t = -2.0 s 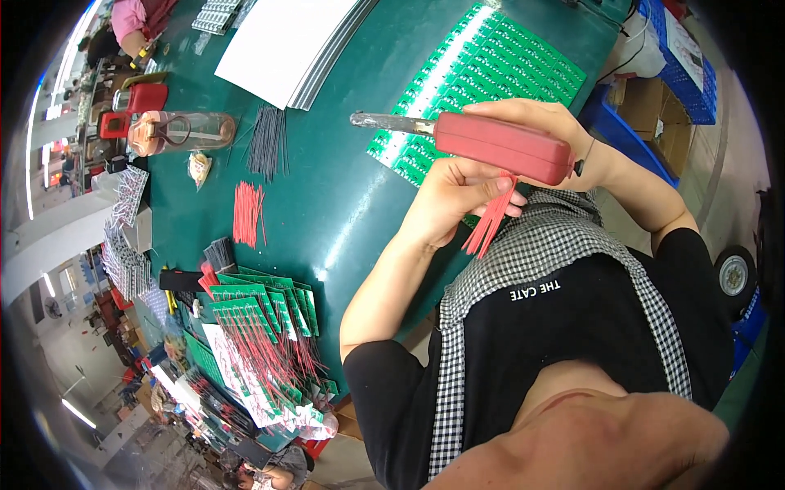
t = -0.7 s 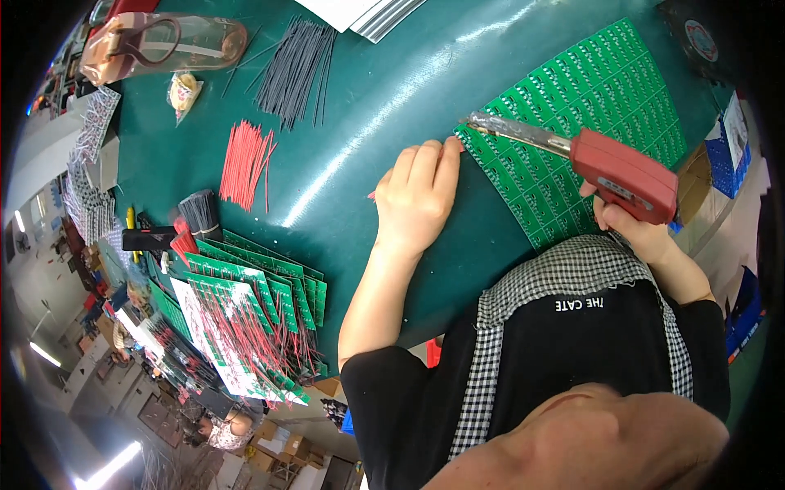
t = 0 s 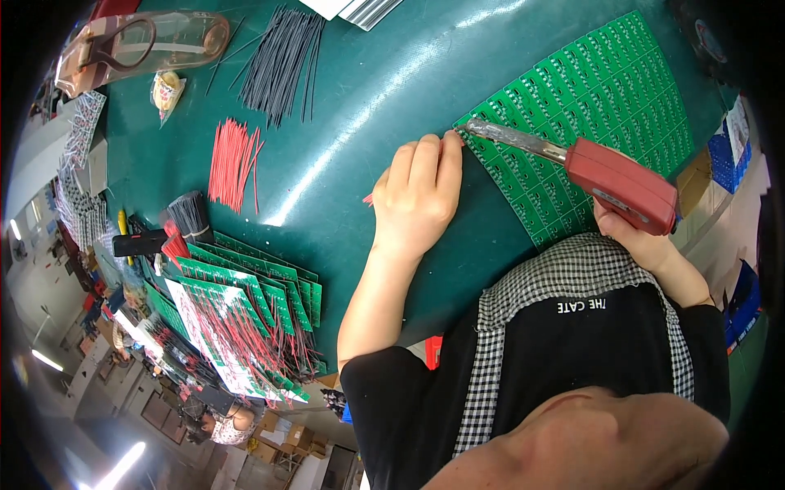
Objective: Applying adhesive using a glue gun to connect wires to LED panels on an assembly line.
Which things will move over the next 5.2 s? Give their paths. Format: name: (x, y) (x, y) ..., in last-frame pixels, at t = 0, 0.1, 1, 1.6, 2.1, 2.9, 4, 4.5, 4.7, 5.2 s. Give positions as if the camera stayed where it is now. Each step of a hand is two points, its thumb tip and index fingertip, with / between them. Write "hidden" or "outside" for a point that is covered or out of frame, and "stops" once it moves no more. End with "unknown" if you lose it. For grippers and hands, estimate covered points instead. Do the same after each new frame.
red soldering gun: (613, 181) (613, 183) (613, 183) (633, 176) (629, 170) (621, 170) (635, 164) (631, 169) (631, 167) (650, 157)
small bunch of red wires: (369, 200) (369, 200) (368, 202) (370, 200) (364, 193) (378, 181) (392, 176) (392, 174) (391, 174) (401, 170)
left hand: (444, 152)/(448, 139) (443, 152)/(447, 139) (440, 155)/(445, 139) (440, 155)/(446, 137) (441, 150)/(443, 136) (457, 141)/(462, 120) (476, 133)/(480, 114) (473, 132)/(480, 107) (470, 133)/(478, 107) (485, 124)/(493, 100)
right hand: (596, 220)/(592, 180) (593, 223)/(589, 165) (596, 227)/(588, 164) (608, 227)/(600, 167) (607, 215)/(603, 163) (605, 216)/(603, 172) (622, 203)/(617, 158) (618, 207)/(614, 164) (620, 205)/(611, 156) (637, 190)/(630, 152)

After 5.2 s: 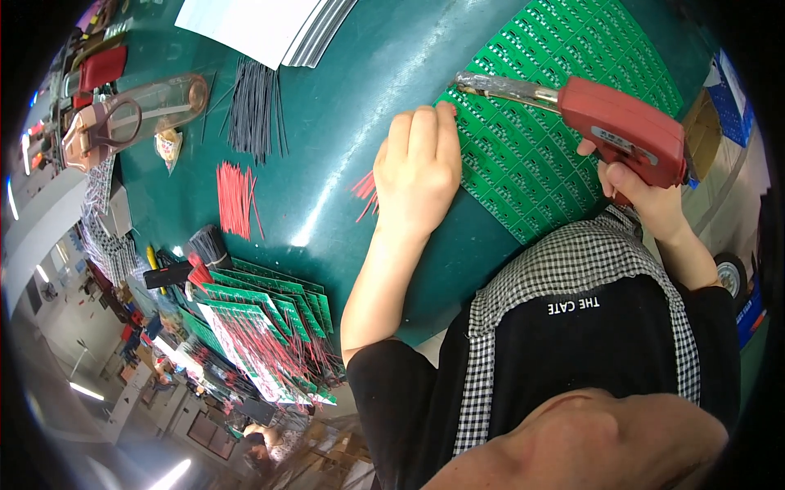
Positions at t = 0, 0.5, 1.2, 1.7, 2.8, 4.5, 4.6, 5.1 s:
red soldering gun: (616, 125) (611, 130) (654, 138) (660, 123) (628, 109) (640, 105) (652, 117) (680, 124)
small bunch of red wires: (367, 190) (369, 187) (378, 178) (370, 183) (372, 187) (379, 184) (374, 183) (371, 176)
left hand: (438, 131)/(439, 106) (443, 130)/(444, 102) (456, 120)/(464, 95) (440, 128)/(441, 106) (446, 130)/(444, 107) (450, 124)/(454, 99) (443, 118)/(449, 98) (441, 84)/(439, 72)
right hand: (606, 165)/(593, 125) (604, 172)/(592, 135) (650, 197)/(645, 136) (650, 169)/(641, 118) (621, 154)/(603, 107) (638, 152)/(626, 106) (648, 159)/(636, 113) (668, 165)/(673, 114)

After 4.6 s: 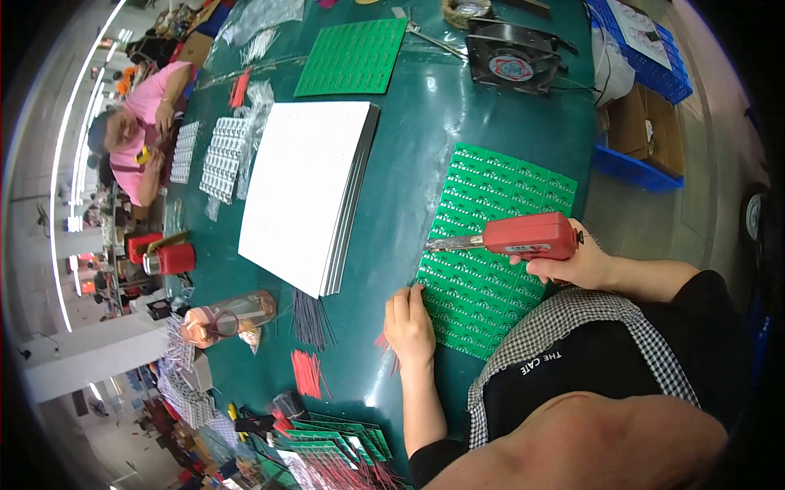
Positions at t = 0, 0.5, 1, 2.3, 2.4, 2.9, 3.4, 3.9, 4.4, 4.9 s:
red soldering gun: (525, 235) (550, 219) (530, 241) (552, 187) (596, 175) (558, 206) (528, 224) (526, 233) (529, 222) (533, 220)
left hand: (417, 298)/(415, 285) (404, 283)/(400, 276) (485, 279)/(483, 275) (494, 287)/(496, 278) (420, 297)/(421, 285) (408, 280)/(402, 265) (427, 284)/(421, 271) (426, 286)/(420, 273) (427, 286)/(420, 273) (431, 274)/(424, 261)
right hand: (529, 269)/(514, 241) (549, 260)/(543, 217) (535, 288)/(527, 217) (550, 232)/(531, 209) (581, 218)/(560, 183) (561, 251)/(537, 216) (533, 263)/(516, 243) (529, 269)/(513, 240) (535, 259)/(515, 236) (539, 257)/(522, 236)

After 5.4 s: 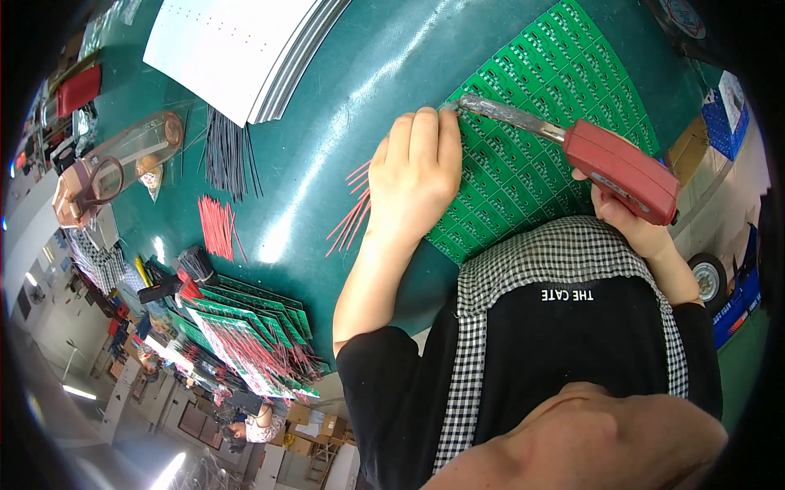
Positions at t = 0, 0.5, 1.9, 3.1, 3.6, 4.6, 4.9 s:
red soldering gun: (616, 167) (616, 163) (627, 155) (641, 148) (639, 152) (650, 144) (657, 150)
small bunch of red wires: (355, 213) (353, 213) (358, 210) (363, 205) (366, 203) (378, 192) (376, 190)
left hand: (441, 139)/(441, 114) (439, 139)/(441, 115) (453, 126)/(456, 100) (464, 109)/(476, 84) (465, 109)/(476, 79) (486, 98)/(493, 73) (489, 94)/(496, 69)
right hand: (596, 209)/(588, 161) (599, 205)/(594, 168) (609, 197)/(604, 161) (625, 186)/(616, 147) (624, 189)/(617, 139) (636, 181)/(628, 150) (638, 182)/(632, 146)

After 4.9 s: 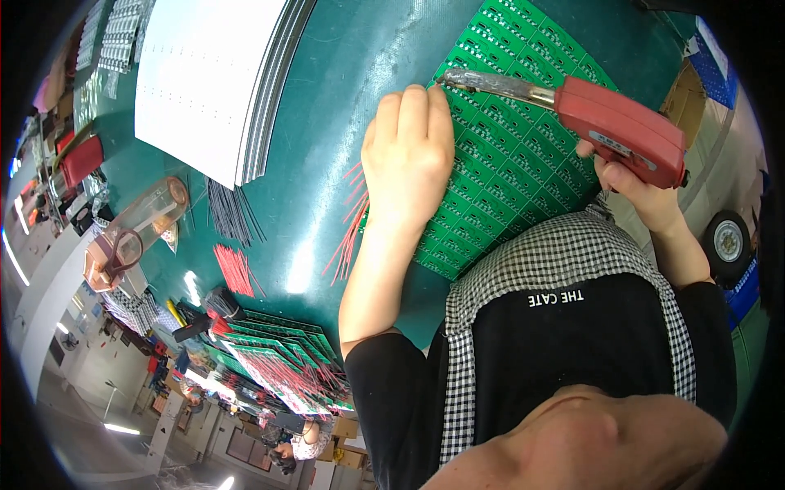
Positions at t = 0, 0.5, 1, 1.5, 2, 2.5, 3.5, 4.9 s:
red soldering gun: (616, 126) (620, 113) (615, 113) (618, 115) (625, 85) (622, 90) (620, 80) (642, 45)
green circuit board panel: (497, 141) (497, 141) (497, 141) (497, 141) (484, 142) (476, 145) stops
left hand: (434, 118)/(432, 93) (430, 108)/(427, 92) (436, 85)/(428, 84) (437, 85)/(430, 84) (495, 141)/(492, 130) (485, 140)/(485, 126) (489, 112)/(485, 100) (495, 139)/(488, 130)
right hand: (600, 167)/(589, 130) (610, 152)/(596, 112) (603, 154)/(591, 122) (608, 153)/(592, 112) (645, 112)/(593, 74) (641, 117)/(587, 78) (636, 105)/(589, 68) (662, 69)/(607, 26)

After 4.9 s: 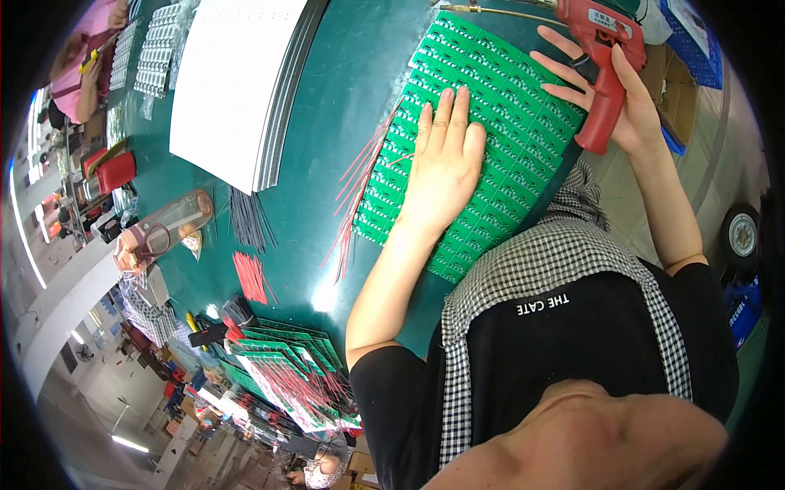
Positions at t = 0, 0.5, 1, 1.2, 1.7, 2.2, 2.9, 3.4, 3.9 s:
red soldering gun: (597, 27) (616, 35) (577, 73) (576, 81) (571, 85) (575, 95) (595, 85) (600, 87) (616, 88)
left hand: (476, 143)/(469, 135) (452, 129)/(446, 119) (412, 93)/(404, 97) (415, 92)/(408, 93) (414, 95)/(407, 99) (416, 97)/(408, 99) (414, 94)/(406, 97) (412, 95)/(404, 98) (404, 98)/(392, 100)
right hand: (618, 44)/(565, 21) (637, 54)/(581, 28) (585, 102)/(559, 77) (578, 112)/(559, 89) (572, 117)/(557, 105) (574, 131)/(560, 109) (599, 119)/(576, 89) (605, 118)/(581, 89) (620, 122)/(595, 89)

